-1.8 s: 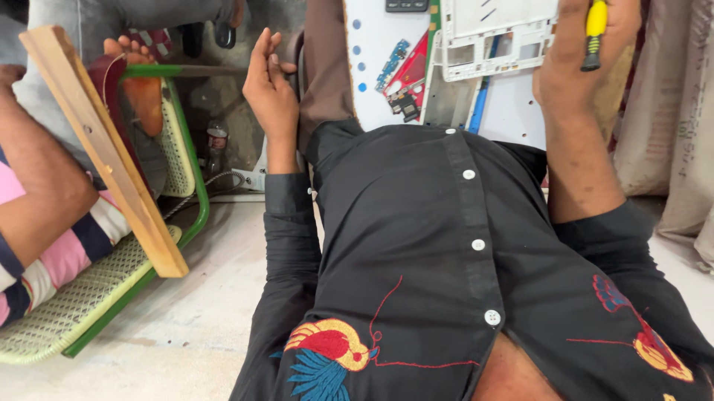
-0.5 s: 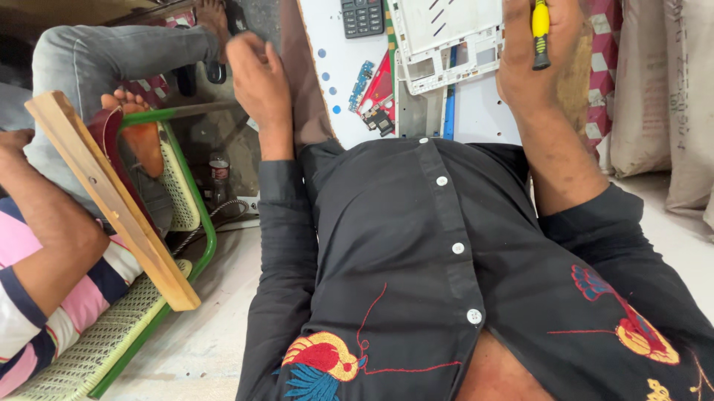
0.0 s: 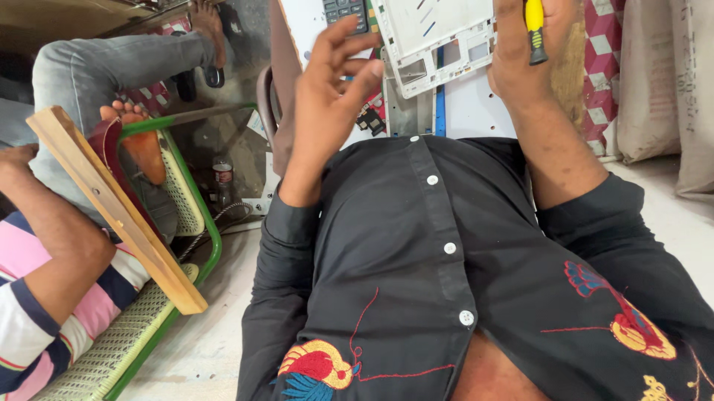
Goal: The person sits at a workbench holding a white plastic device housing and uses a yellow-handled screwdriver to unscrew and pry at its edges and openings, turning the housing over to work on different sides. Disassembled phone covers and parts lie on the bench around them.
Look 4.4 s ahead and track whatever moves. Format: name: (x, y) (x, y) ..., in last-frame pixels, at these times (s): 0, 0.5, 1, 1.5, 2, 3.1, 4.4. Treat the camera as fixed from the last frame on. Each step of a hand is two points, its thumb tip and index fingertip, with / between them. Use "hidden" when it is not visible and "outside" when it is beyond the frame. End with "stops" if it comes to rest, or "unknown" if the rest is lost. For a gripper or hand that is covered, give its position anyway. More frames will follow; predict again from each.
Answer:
white plastic device housing: (430, 13) (358, 17) (340, 9) outside outside stops
yellow-handled screwdriver: (534, 17) (605, 45) (459, 90) (460, 70) (473, 38) (463, 36) (462, 44)
left hand: (374, 64)/(355, 24) (372, 49)/(393, 33) (368, 35)/(380, 10) (380, 36)/(388, 19) outside outside outside
right hand: outside/(512, 18) (579, 4)/(524, 13) (421, 72)/(427, 57) (419, 57)/(422, 47) (429, 27)/(433, 20) (426, 20)/(427, 8) (427, 24)/(427, 14)

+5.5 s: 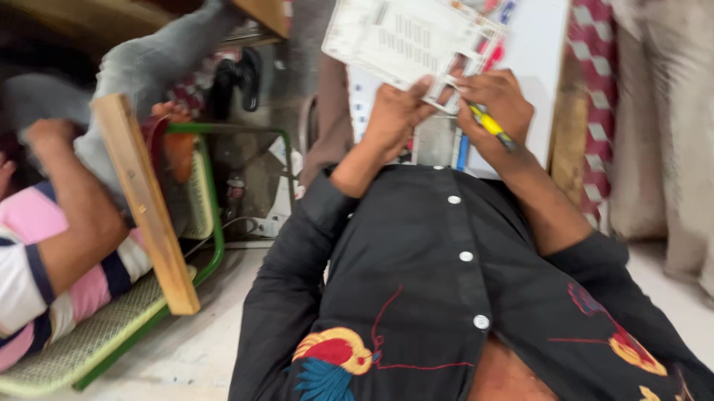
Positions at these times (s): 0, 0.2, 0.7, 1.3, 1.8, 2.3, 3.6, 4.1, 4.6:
right hand: (462, 100)/(466, 93) (457, 106)/(463, 100) (451, 107)/(456, 102) (451, 107)/(454, 102) (452, 106)/(456, 102) (452, 104)/(456, 101) (453, 100)/(456, 97) stops

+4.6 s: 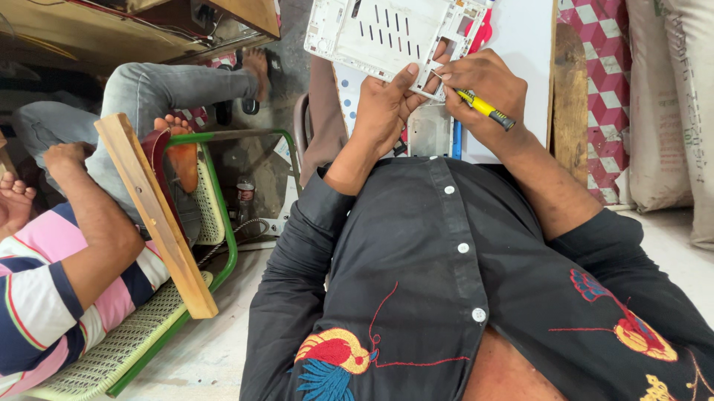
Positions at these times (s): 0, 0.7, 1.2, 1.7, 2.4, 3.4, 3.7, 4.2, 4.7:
white plastic device housing: (394, 28) (394, 31) (404, 10) outside outside outside outside (404, 4) (405, 20)
yellow-handled screwdriver: (479, 104) (479, 104) (486, 97) (470, 81) (470, 78) (471, 69) (470, 72) (476, 76) (519, 70)
left hand: (413, 65)/(424, 48) (414, 64)/(424, 46) (423, 64)/(426, 43) (432, 36)/(440, 21) (439, 41)/(449, 28) (441, 47)/(447, 37) (438, 48)/(444, 43) (433, 53)/(441, 44) (424, 68)/(432, 56)
right hand: (445, 83)/(449, 79) (446, 84)/(449, 80) (450, 80)/(454, 63) (445, 64)/(444, 53) (447, 59)/(447, 57) (448, 60)/(453, 50) (448, 65)/(453, 55) (455, 66)/(461, 58) (499, 51)/(505, 40)

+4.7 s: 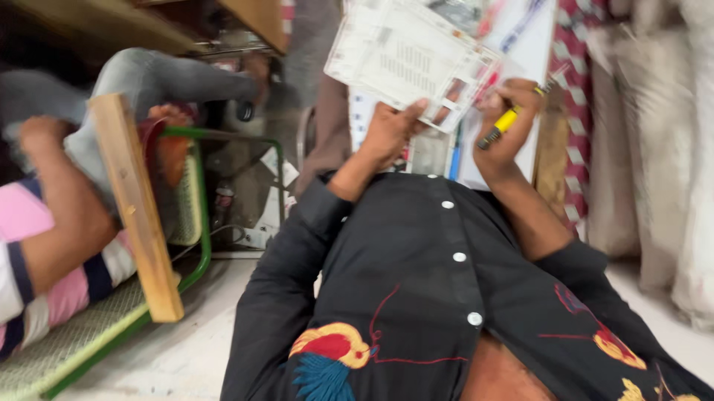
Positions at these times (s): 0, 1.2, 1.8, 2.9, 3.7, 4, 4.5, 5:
white plastic device housing: (413, 59) (413, 59) (425, 39) (427, 40) (430, 43) (429, 42) (426, 41) (419, 40)
yellow-handled screwdriver: (510, 117) (588, 86) (594, 60) (594, 54) stops
left hand: (425, 104)/(432, 94) (420, 103)/(425, 100) (432, 79)/(442, 62) (427, 76)/(438, 63) (422, 71)/(437, 64) (420, 70)/(437, 64) (421, 73)/(437, 64) (426, 77)/(441, 66)
right hand: (495, 98)/(501, 90) (571, 62)/(593, 57) (585, 33)/(590, 32) (584, 28)/(589, 16) (580, 29)/(581, 19) stops

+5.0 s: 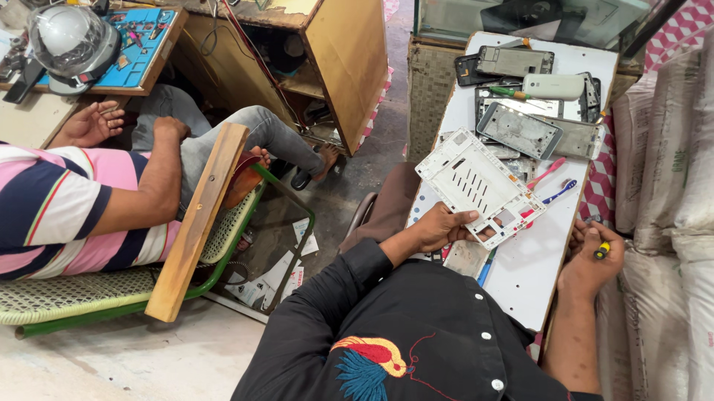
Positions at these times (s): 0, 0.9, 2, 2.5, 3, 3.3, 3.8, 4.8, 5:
yellow-handled screwdriver: (602, 248) (604, 246) (627, 243) (625, 249) (626, 254) (625, 253) (621, 254) stops
right hand: (595, 228)/(596, 223) (596, 226)/(597, 221) (652, 243)/(633, 212) (640, 234)/(609, 220) (631, 229)/(606, 218) (623, 227)/(607, 218) (615, 229)/(613, 217) (608, 228)/(614, 222) (608, 229)/(612, 223)

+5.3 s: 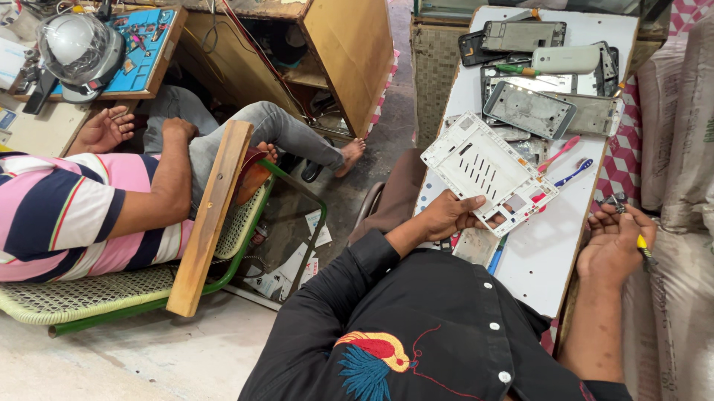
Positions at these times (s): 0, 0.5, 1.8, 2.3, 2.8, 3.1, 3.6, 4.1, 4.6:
left hand: (481, 197)/(497, 196) (481, 197)/(497, 197) (480, 198)/(495, 195) (480, 198)/(495, 195) (481, 198)/(496, 194) (481, 199)/(497, 195) (481, 198)/(496, 195) (481, 199)/(496, 198) (477, 192)/(488, 180)
right hand: (631, 213)/(633, 206) (632, 211)/(630, 205) (632, 214)/(625, 202) (633, 214)/(624, 202) (640, 210)/(626, 204) (638, 208)/(625, 204) (671, 228)/(618, 209) (671, 232)/(617, 217) (644, 227)/(625, 211)

